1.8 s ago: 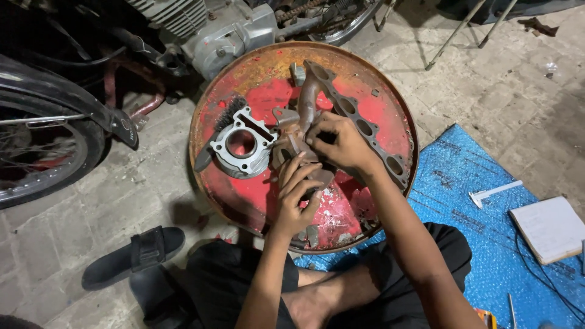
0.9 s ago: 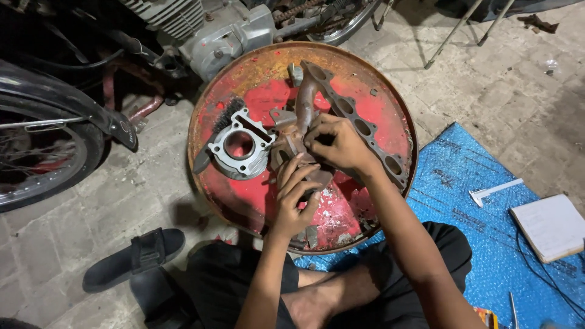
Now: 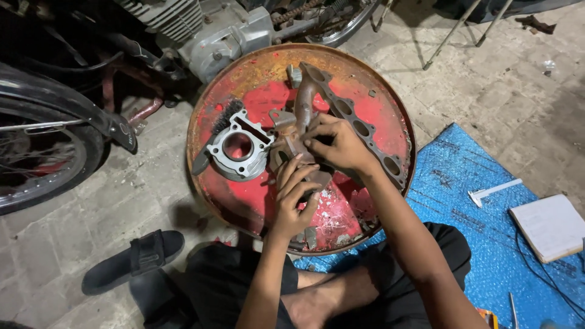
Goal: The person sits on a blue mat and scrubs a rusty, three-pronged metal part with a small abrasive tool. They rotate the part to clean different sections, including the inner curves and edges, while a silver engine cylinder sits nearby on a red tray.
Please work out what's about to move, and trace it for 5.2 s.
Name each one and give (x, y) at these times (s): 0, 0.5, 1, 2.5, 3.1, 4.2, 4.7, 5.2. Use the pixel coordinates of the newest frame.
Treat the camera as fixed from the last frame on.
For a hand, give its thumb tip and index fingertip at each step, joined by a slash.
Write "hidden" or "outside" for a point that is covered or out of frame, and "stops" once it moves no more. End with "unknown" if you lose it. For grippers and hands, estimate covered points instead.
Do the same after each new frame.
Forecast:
right hand: (309, 145)/(306, 144) (307, 149)/(305, 143) (306, 154)/(311, 152) (307, 145)/(302, 140) (310, 138)/(312, 139) (312, 141)/(315, 140) (311, 147)/(320, 148) (308, 147)/(315, 144)

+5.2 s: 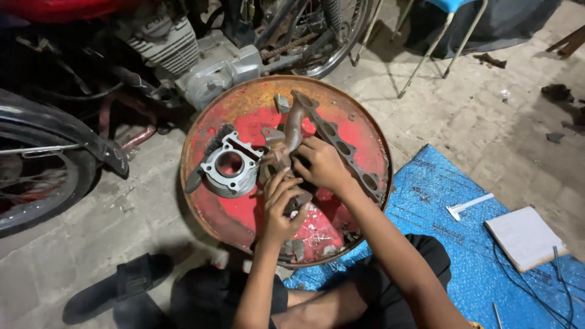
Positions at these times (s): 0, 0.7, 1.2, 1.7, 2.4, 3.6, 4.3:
rusty exhaust manifold: (313, 154) (309, 156) (301, 151) (303, 152) (297, 151) (295, 155) (293, 157)
small dark piece of sandpaper: (301, 160) (296, 174) (286, 165) (286, 171) (282, 165) (282, 170) (281, 163)
left hand: (310, 202)/(304, 195) (302, 195)/(300, 194) (302, 198)/(301, 199) (302, 202)/(301, 207) (297, 201)/(298, 206) (295, 206)/(293, 209) (297, 206)/(296, 209)
right hand: (294, 161)/(300, 159) (295, 170)/(296, 168) (283, 165)/(287, 162) (283, 174)/(290, 173) (280, 169)/(285, 169) (279, 169)/(283, 169) (273, 163)/(276, 161)

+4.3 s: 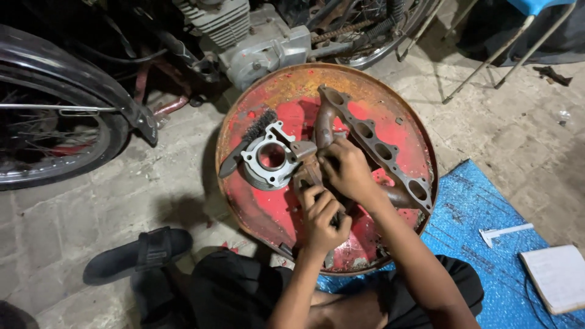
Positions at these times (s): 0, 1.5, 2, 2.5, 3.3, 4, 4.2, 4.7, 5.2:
small dark piece of sandpaper: (329, 162) (344, 171) (342, 192) (342, 186) (363, 219) (401, 191) (397, 184) (378, 189) (377, 187)
left hand: (343, 212)/(343, 216) (351, 210)/(350, 211) (328, 140)/(326, 137) (320, 154)/(315, 153) (324, 162)/(315, 157) (337, 162)/(330, 157) (337, 164)/(332, 162) stops
right hand: (320, 161)/(324, 159) (337, 168)/(337, 167) (336, 192)/(340, 190) (333, 184)/(340, 184) (362, 217)/(362, 219) (398, 182)/(401, 185) (393, 178)/(394, 178) (369, 182)/(373, 183) (366, 184)/(370, 181)

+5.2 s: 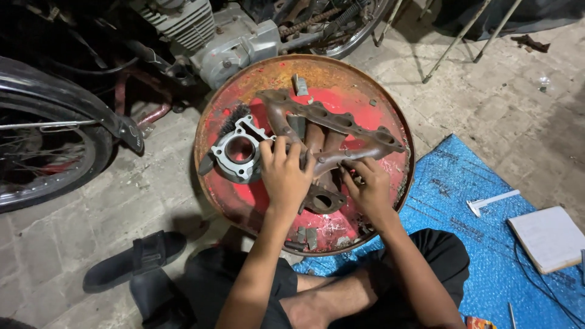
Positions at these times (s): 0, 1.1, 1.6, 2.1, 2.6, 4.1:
small dark piece of sandpaper: (349, 171) (333, 164) (350, 171) (360, 174) (363, 176) (345, 191)
right hand: (339, 169)/(341, 166) (331, 162)/(332, 159) (339, 165)/(340, 163) (350, 169)/(350, 166) (355, 170)/(356, 167) (339, 195)/(337, 193)

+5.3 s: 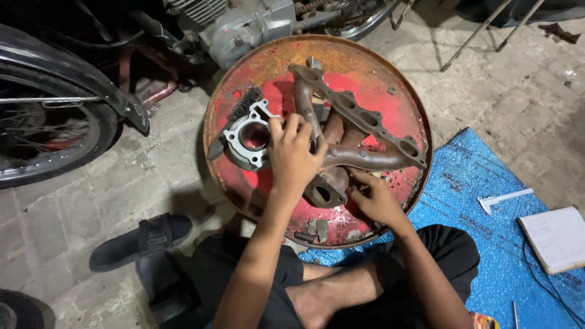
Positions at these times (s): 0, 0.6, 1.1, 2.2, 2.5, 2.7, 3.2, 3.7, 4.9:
small dark piece of sandpaper: (355, 178) (340, 175) (341, 175) (339, 176) (343, 174) (343, 174) (341, 175) (341, 172) (336, 169)
left hand: (320, 137)/(309, 139) (320, 137)/(307, 140) (320, 136)/(308, 139) (319, 136)/(307, 140) (319, 136)/(307, 141) (320, 136)/(307, 140) (319, 136)/(309, 140) (317, 145)/(309, 135) (330, 177)/(300, 154)
right hand: (354, 195)/(346, 174) (351, 212)/(341, 185) (353, 203)/(346, 178) (346, 213)/(339, 184) (346, 217)/(344, 179) (348, 208)/(341, 170) (340, 216)/(343, 176) (343, 211)/(341, 170) (345, 197)/(339, 177)

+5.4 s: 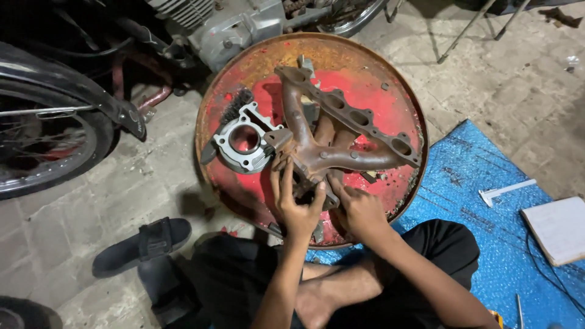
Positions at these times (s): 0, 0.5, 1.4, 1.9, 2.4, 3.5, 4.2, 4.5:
rusty exhaust manifold: (329, 138) (330, 140) (330, 138) (327, 138) (324, 140) (333, 145) (339, 156) (337, 153)
right hand: (337, 212)/(333, 180) (347, 214)/(342, 195) (344, 210)/(336, 184) (342, 211)/(335, 184) (342, 204)/(340, 185) (334, 209)/(329, 185) (335, 203)/(329, 183) (346, 201)/(336, 181)

